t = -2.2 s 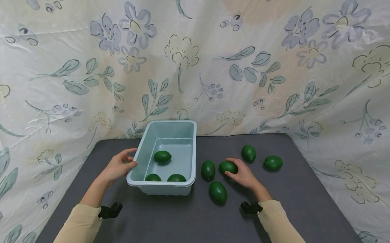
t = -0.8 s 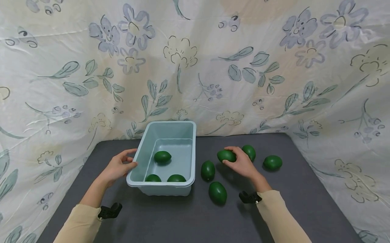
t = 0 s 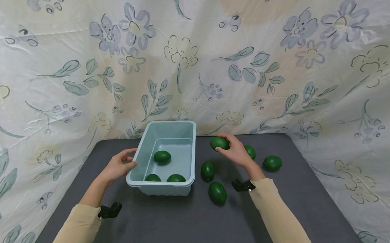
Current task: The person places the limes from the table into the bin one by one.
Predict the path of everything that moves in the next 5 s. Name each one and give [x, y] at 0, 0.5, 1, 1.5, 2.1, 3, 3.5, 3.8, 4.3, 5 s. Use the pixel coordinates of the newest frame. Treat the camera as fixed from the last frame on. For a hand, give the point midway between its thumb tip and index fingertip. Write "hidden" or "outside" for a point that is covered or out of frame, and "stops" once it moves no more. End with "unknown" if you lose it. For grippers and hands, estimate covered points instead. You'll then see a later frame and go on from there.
green lime: [219, 143] [211, 136] [199, 134] [186, 134] [174, 139] [161, 146] [160, 160] stops
right hand: [219, 142] [210, 135] [198, 133] [185, 134] [173, 138] [159, 145] [164, 141] [168, 141] [179, 145] [202, 160]

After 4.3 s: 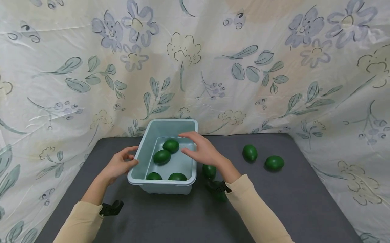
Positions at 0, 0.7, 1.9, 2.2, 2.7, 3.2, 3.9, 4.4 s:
green lime: [218, 195] [218, 195] [219, 190] [219, 190] [219, 191] [220, 183] [225, 167] [224, 158]
right hand: [181, 144] [205, 159] [216, 186] [215, 189] [215, 189] [217, 180] [221, 166] [221, 155]

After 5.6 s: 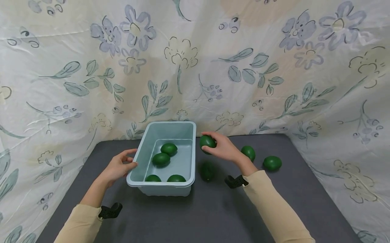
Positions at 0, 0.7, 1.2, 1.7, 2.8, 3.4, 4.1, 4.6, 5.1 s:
green lime: [208, 143] [193, 140] [180, 140] [169, 142] [165, 169] stops
right hand: [203, 141] [189, 138] [176, 137] [165, 140] [156, 143] [166, 138] [188, 139] [200, 146] [206, 158]

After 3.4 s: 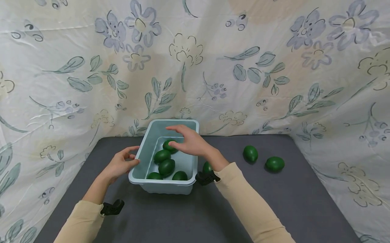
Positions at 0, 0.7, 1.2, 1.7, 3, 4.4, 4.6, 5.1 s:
green lime: [207, 167] [207, 167] [207, 167] [207, 167] [211, 169] [213, 149] [212, 145] [209, 139]
right hand: [169, 137] [191, 138] [204, 146] [209, 157] [209, 166] [210, 147] [210, 143] [207, 137]

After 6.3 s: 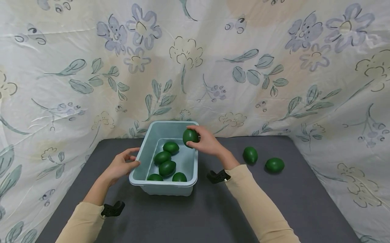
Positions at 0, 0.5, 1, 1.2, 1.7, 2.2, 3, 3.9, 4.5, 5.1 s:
green lime: [191, 138] [183, 138] [178, 139] [178, 140] [187, 155] stops
right hand: [188, 136] [181, 136] [175, 137] [174, 137] [180, 135] [195, 134] [227, 136] [255, 144] [250, 147] [249, 150]

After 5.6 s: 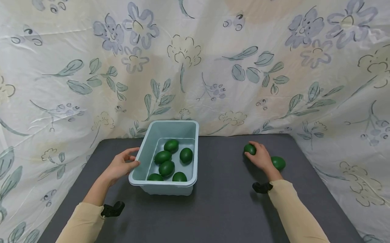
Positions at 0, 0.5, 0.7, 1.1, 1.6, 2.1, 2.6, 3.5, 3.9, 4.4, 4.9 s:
green lime: [250, 150] [247, 146] [246, 146] [240, 145] [231, 143] [221, 139] [212, 135] [195, 133] [188, 134] [179, 135] [175, 136]
right hand: [250, 147] [247, 144] [244, 143] [238, 142] [230, 140] [220, 137] [210, 133] [192, 130] [185, 131] [176, 133] [172, 134]

